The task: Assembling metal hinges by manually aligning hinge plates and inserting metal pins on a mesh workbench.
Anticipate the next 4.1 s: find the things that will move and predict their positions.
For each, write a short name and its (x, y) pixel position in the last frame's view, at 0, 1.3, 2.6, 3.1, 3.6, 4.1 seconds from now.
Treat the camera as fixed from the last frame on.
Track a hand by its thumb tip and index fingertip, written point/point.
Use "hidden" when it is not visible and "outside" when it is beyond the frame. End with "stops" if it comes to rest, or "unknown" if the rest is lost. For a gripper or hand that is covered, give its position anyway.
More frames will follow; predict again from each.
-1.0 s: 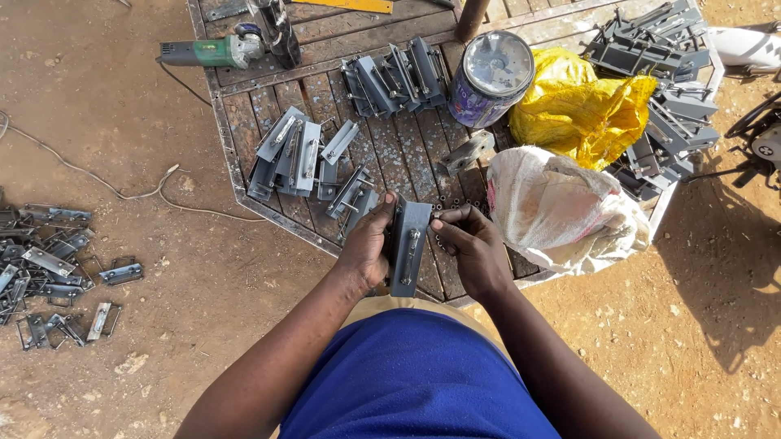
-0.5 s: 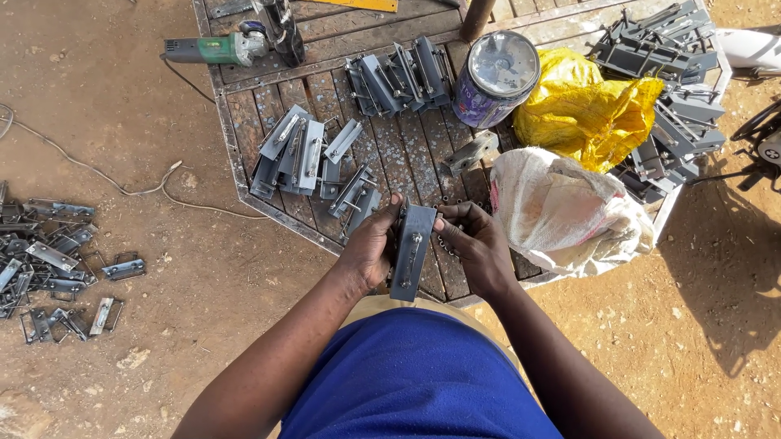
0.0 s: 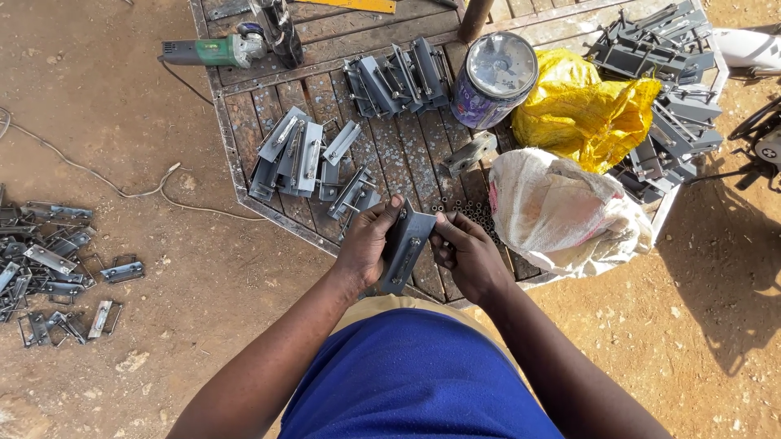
right hand: (441, 217)/(435, 224) (451, 210)/(443, 239) (451, 213)/(443, 247) (443, 213)/(441, 250) (440, 220)/(435, 238) (443, 216)/(442, 245)

